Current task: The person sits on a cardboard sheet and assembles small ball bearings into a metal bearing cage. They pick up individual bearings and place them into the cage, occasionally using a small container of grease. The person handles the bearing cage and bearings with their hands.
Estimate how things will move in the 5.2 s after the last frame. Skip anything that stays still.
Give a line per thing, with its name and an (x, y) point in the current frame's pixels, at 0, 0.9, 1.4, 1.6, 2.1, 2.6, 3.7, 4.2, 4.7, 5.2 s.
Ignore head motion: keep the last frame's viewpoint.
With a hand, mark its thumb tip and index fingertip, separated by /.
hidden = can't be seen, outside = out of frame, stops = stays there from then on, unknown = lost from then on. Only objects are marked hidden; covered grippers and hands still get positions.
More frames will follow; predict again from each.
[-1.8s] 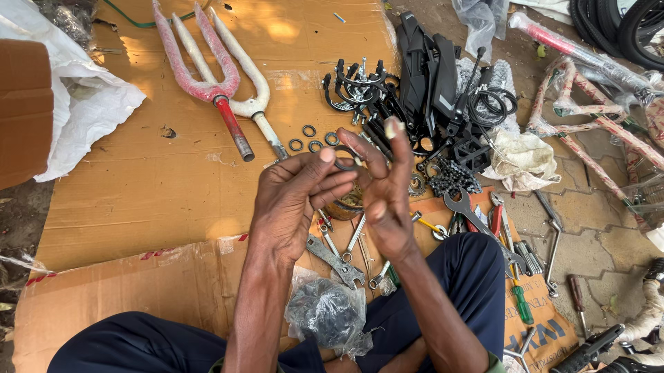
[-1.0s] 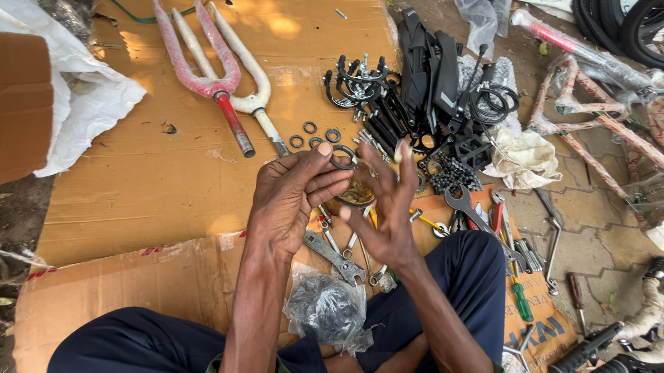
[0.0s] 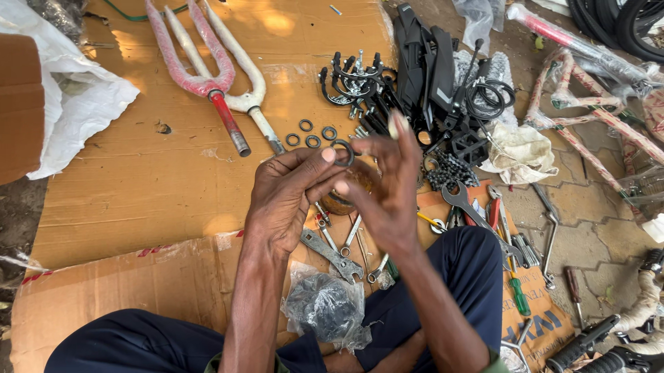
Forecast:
black metal bearing ring: (340, 153) (334, 148) (339, 158) (338, 156) (330, 150) (289, 182) hidden hidden hidden hidden
round amber grease container: (350, 189) (350, 189) (350, 189) (350, 189) (350, 189) (350, 189) (304, 153) (292, 159) (300, 167) (316, 160)
left hand: (325, 154)/(332, 156) (317, 148)/(325, 153) (321, 152)/(327, 156) (321, 152)/(326, 157) (316, 148)/(322, 152) (287, 172)/(289, 182) (254, 135)/(278, 121) (252, 135)/(265, 128) (248, 141)/(277, 140) (266, 137)/(291, 131)
right hand: (342, 187)/(399, 122) (329, 222)/(383, 151) (324, 231)/(377, 157) (335, 203)/(392, 129) (317, 213)/(369, 144) (339, 212)/(375, 148) (333, 247)/(376, 171) (349, 217)/(337, 175) (378, 180)/(339, 158) (416, 169)/(353, 159)

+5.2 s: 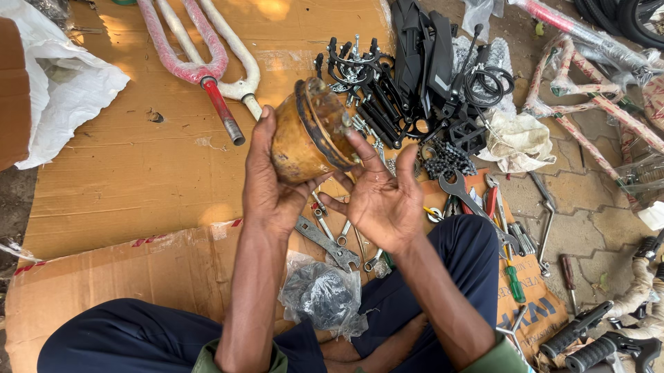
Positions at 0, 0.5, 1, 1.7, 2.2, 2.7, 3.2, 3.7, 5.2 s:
round amber grease container: (312, 132) (308, 127) (305, 127) (303, 128) (330, 136) (318, 137) (375, 148) (547, 186) (514, 186)
small clear plastic packet: (269, 151) (269, 151) (269, 151) (269, 151) (269, 151) (269, 151) (269, 151) (269, 151) (258, 130)
left hand: (261, 116)/(287, 111) (249, 115)/(276, 106) (244, 108)/(283, 109) (240, 114)/(277, 109) (269, 124)/(296, 119) (258, 128)/(284, 122) (320, 137)/(337, 138) (211, 109)/(201, 103) (264, 140)/(261, 126)
right hand: (415, 151)/(352, 140) (431, 149)/(359, 149) (372, 198)/(344, 175) (408, 176)/(356, 147) (371, 189)/(380, 119) (353, 220)/(367, 155) (368, 173)/(404, 135) (530, 175)/(583, 186) (289, 130)/(288, 130)

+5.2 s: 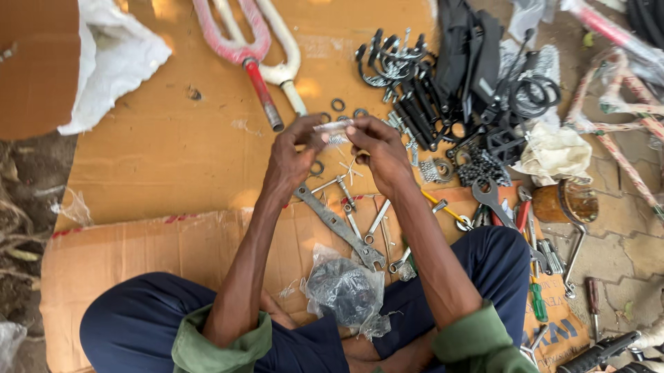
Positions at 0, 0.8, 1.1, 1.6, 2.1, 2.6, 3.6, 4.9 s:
small clear plastic packet: (334, 132) (369, 162) (370, 167) (367, 174) (358, 183) (363, 170) (364, 160) (363, 153)
bunch of small steel ball bearings: (337, 137) hidden hidden (354, 177) (349, 184) hidden hidden hidden
left hand: (324, 139)/(320, 124) (358, 152)/(357, 148) (354, 161)/(350, 164) (348, 156)/(350, 161) (348, 163)/(352, 165) (358, 167)/(352, 163) (352, 158)/(348, 159) (359, 147)/(357, 146)
right hand: (351, 131)/(349, 131) (364, 153)/(367, 149) (370, 166)/(371, 164) (369, 167)/(367, 162) (364, 175)/(365, 169) (368, 165)/(368, 162) (366, 150)/(364, 155) (370, 135)/(367, 138)

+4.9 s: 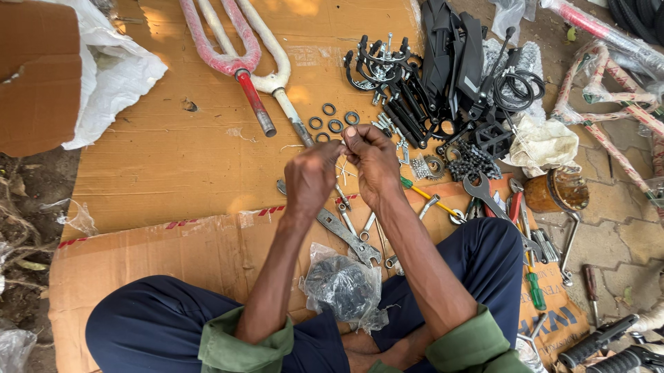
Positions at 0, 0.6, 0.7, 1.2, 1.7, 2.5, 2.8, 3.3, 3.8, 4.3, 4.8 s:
black metal bearing ring: hidden (309, 170) (309, 170) (309, 170) (309, 170) (309, 170) (317, 161) (334, 142) (317, 130) (320, 134) (327, 139)
small clear plastic packet: (341, 148) (324, 145) (335, 151) (331, 161) (315, 155) (237, 126) stops
bunch of small steel ball bearings: hidden (320, 154) (331, 158) (336, 160) (308, 178) (279, 170) (279, 169) (297, 174) (303, 173) (310, 173) (312, 176)
left hand: (338, 143)/(337, 143) (313, 130)/(335, 138) (321, 133)/(344, 143) (277, 130)/(326, 116) (275, 130)/(324, 122) (226, 134)/(279, 110) (230, 131)/(287, 109) (292, 125)/(330, 125) (295, 123)/(326, 116) (303, 129)/(324, 119) (310, 132)/(334, 131)
right hand: (349, 132)/(347, 135) (341, 206)/(332, 199) (348, 178)/(331, 184) (334, 170)/(335, 148) (325, 167)/(329, 140) (343, 144)/(347, 125) (307, 176)/(314, 155) (337, 159)/(352, 109) (313, 186)/(302, 162) (327, 151)/(328, 141) (327, 154)/(325, 140)

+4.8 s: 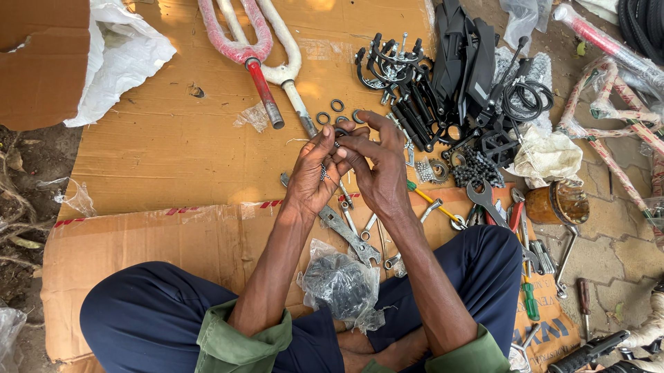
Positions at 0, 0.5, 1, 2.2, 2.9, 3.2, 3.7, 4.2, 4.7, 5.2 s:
left hand: (324, 128)/(349, 129) (311, 125)/(340, 123) (316, 123)/(343, 126) (309, 122)/(342, 123) (324, 133)/(345, 124) (325, 135)/(346, 128) (321, 133)/(345, 126) (310, 128)/(344, 128) (311, 126)/(344, 126) (321, 131)/(348, 135)
right hand: (340, 152)/(340, 137) (328, 186)/(329, 163) (340, 162)/(339, 150) (325, 188)/(325, 160) (339, 153)/(338, 139) (335, 158)/(337, 138) (335, 170)/(341, 126) (325, 184)/(323, 169) (323, 184)/(320, 172) (339, 158)/(338, 146)

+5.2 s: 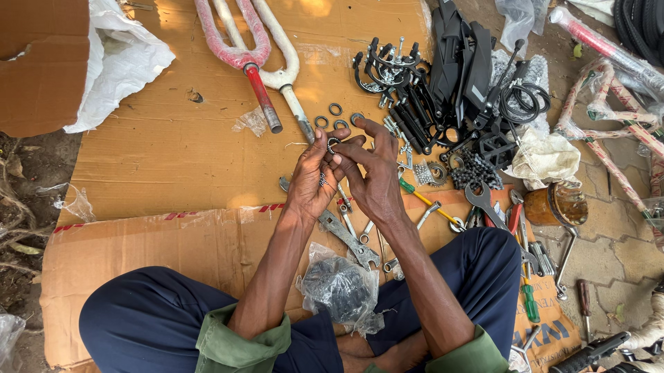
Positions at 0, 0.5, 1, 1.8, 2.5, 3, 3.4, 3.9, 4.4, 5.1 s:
left hand: (317, 133)/(344, 136) (318, 136)/(342, 137) (321, 137)/(348, 151) (306, 129)/(337, 124) (319, 130)/(341, 132) (301, 128)/(338, 130) (307, 129)/(339, 129) (315, 131)/(343, 136) (325, 139)/(345, 138) (309, 129)/(343, 125)
right hand: (335, 159)/(334, 148) (336, 159)/(335, 148) (332, 173)/(347, 125) (325, 169)/(326, 157) (335, 161)/(338, 132) (319, 188)/(317, 171) (327, 171)/(329, 156) (333, 163)/(332, 149) (329, 167)/(346, 119) (321, 182)/(322, 165)

